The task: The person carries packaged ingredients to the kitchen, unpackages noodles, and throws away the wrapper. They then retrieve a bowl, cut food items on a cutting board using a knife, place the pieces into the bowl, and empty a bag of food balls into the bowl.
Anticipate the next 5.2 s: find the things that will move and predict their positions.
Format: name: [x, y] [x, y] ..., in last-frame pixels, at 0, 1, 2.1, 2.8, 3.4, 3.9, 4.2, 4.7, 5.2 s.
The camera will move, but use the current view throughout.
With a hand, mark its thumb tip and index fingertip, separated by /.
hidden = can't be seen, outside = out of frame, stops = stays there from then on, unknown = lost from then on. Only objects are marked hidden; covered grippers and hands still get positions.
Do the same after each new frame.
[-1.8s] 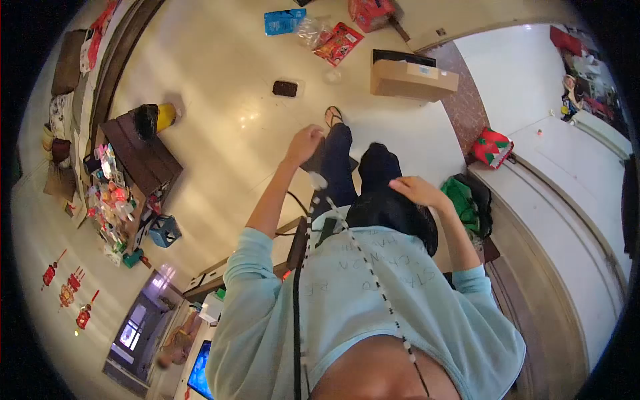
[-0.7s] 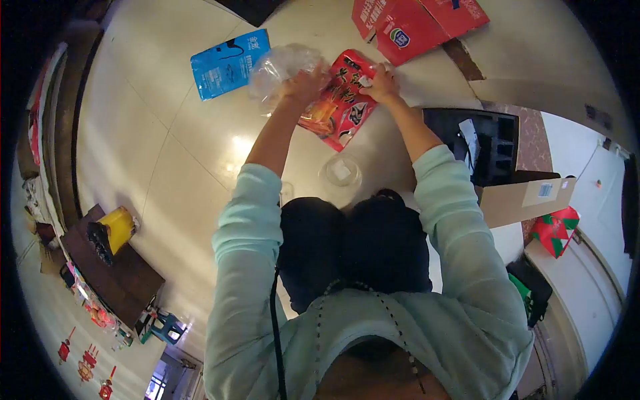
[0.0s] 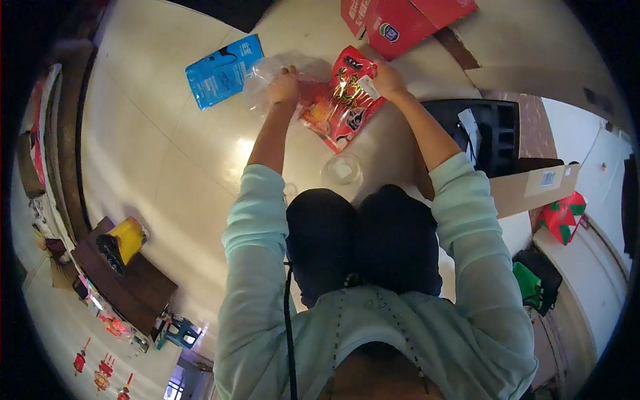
red noodle wrapper: [345, 99] hidden outside [541, 392] hidden hidden hidden hidden hidden
clear plastic carrier bag: [285, 85] [122, 354] hidden [567, 382] hidden hidden hidden hidden hidden
left hand: [293, 79]/[290, 70] [94, 357]/[85, 329] unknown

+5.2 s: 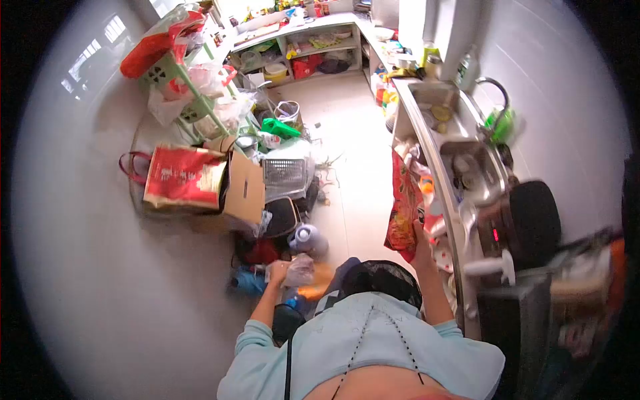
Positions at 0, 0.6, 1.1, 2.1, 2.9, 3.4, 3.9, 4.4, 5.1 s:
red noodle wrapper: [404, 208] [385, 77] [346, 26] [335, 9] outside outside stops
clear plastic carrier bag: [298, 270] [299, 145] [302, 56] [317, 8] [320, 14] stops
left hand: [292, 266]/[288, 266] [295, 135]/[293, 137] [295, 46]/[296, 48] [313, 3]/[314, 3] outside outside outside outside [296, 3]/[297, 5]
right hand: [418, 221]/[406, 213] [388, 84]/[386, 85] [349, 30]/[351, 31] [336, 9]/[337, 10] [322, 2]/[323, 3] outside outside outside outside

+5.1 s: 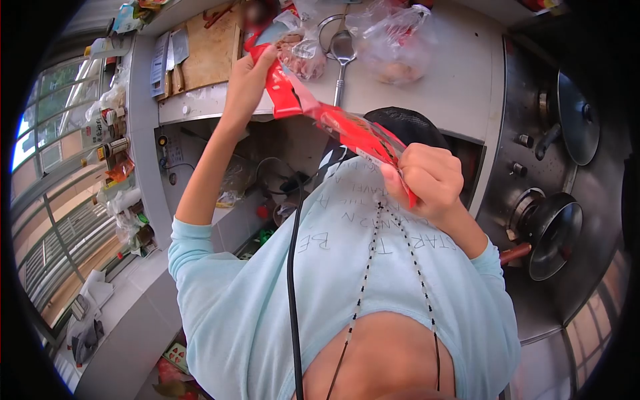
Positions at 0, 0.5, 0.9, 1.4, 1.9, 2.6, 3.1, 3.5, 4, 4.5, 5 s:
red noodle wrapper: [345, 128] [362, 119] [378, 124] [355, 115] [277, 95] [173, 155] [154, 170] [176, 204] [233, 238] [279, 253] [290, 218]
clear pack of noodles: hidden hidden hidden [401, 121] [373, 76] [256, 70] [264, 91] [263, 97] stops
left hand: [269, 49]/[279, 63] [376, 137]/[386, 82] [374, 112]/[363, 93] [356, 119]/[326, 99] [261, 106]/[233, 99] [169, 160]/[169, 151] [170, 175]/[162, 176] [202, 206]/[191, 216] [264, 221]/[262, 228] [282, 247]/[291, 239] [287, 220]/[299, 215]
right hand: [385, 162]/[414, 181] [386, 218]/[427, 188] [431, 141]/[428, 116] [400, 127]/[402, 111] [431, 87]/[431, 56] [287, 74]/[295, 58] [277, 88]/[287, 79] [216, 156]/[209, 137] [269, 226]/[261, 236] [264, 238]/[256, 238] [296, 178]/[293, 173]

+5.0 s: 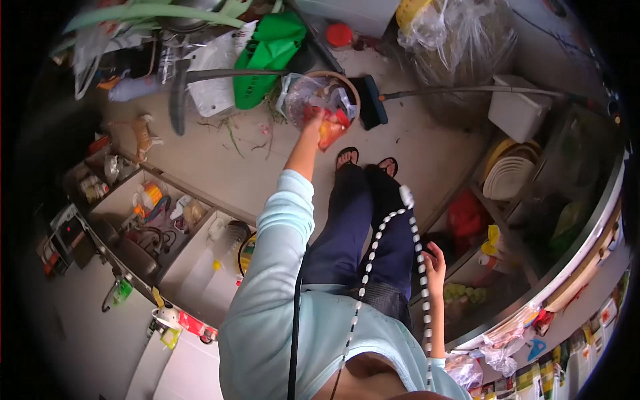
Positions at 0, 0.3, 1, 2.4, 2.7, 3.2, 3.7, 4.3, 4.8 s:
red noodle wrapper: [330, 122] [335, 108] hidden hidden hidden hidden hidden hidden hidden
clear plastic carrier bag: [460, 380] [460, 380] [460, 380] [460, 380] [456, 382] [460, 362] [452, 374] [451, 369] [456, 375]
clear pack of noodles: [511, 325] [511, 325] [511, 325] outside [432, 376] outside stops
small red seasoning packet: hidden hidden hidden [456, 372] [456, 372] [457, 367] [459, 363] [451, 387] [451, 387]
left hand: [325, 106]/[325, 119] [316, 106]/[294, 108] [475, 320]/[490, 322] [461, 395]/[467, 396] [447, 389]/[443, 389] [460, 374]/[464, 371] [462, 394]/[465, 396] [459, 370]/[465, 376] [447, 380]/[444, 382]
right hand: [426, 255]/[431, 242] [422, 279]/[428, 266] [459, 357]/[468, 356] outside/[391, 396] [419, 374]/[418, 367] [458, 368]/[460, 365] [452, 369]/[453, 365] [445, 397]/[446, 393] [444, 375]/[443, 374]

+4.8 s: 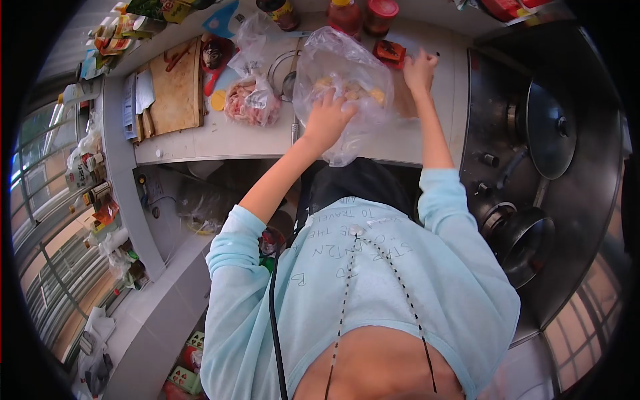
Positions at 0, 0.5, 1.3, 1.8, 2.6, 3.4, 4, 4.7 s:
clear plastic carrier bag: [342, 88] [339, 96] [356, 93] [352, 89] stops
clear bag of food balls: [348, 92] [348, 92] [352, 103] [376, 154] [195, 164] [229, 131] stops
white and yellow bowl: [432, 304] [432, 304] [432, 304] [432, 304] [432, 304] [432, 304] [432, 304] [424, 316]
left hand: [338, 117]/[354, 107] [320, 121]/[330, 107] [334, 111]/[343, 97] [323, 118]/[294, 82] [228, 180]/[197, 154] [274, 207]/[266, 210] [340, 313]/[335, 314] [329, 317]/[322, 322]
right hand: [409, 54]/[413, 52] [341, 125]/[331, 120] [366, 112]/[365, 99] [407, 96]/[391, 65] [177, 148]/[174, 139] [327, 234]/[323, 220] [402, 319]/[404, 312] [407, 317]/[420, 317]

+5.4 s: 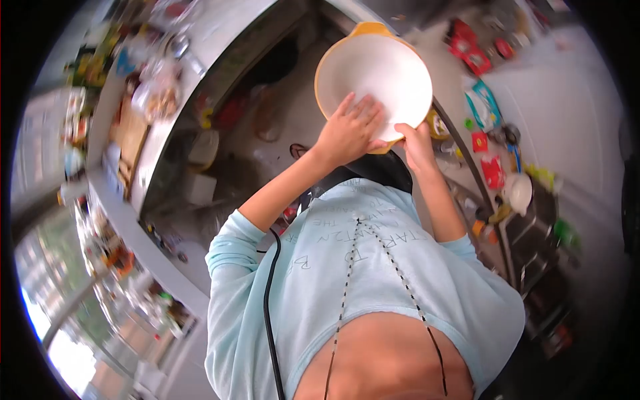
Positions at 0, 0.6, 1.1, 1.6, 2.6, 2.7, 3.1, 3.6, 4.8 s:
clear bag of food balls: [157, 95] [157, 95] [157, 95] [157, 95] [157, 95] [157, 95] [157, 102] [174, 102] [160, 102]
white and yellow bowl: [373, 88] [189, 147] [132, 164] [120, 121] [117, 116] stops
left hand: [384, 144]/[381, 112] [215, 187]/[213, 176] [219, 268]/[218, 270] [176, 235]/[176, 232] [127, 163]/[121, 161] [128, 163]/[121, 161] [121, 156]/[116, 151] [154, 109]/[156, 102] [127, 127]/[125, 125]
right hand: [396, 126]/[399, 108] [237, 148]/[236, 130] [154, 157]/[155, 146] [133, 113]/[135, 110] [120, 139]/[123, 136] [121, 142]/[125, 140] [139, 94]/[139, 93] [152, 103]/[150, 102] [153, 64]/[150, 61]

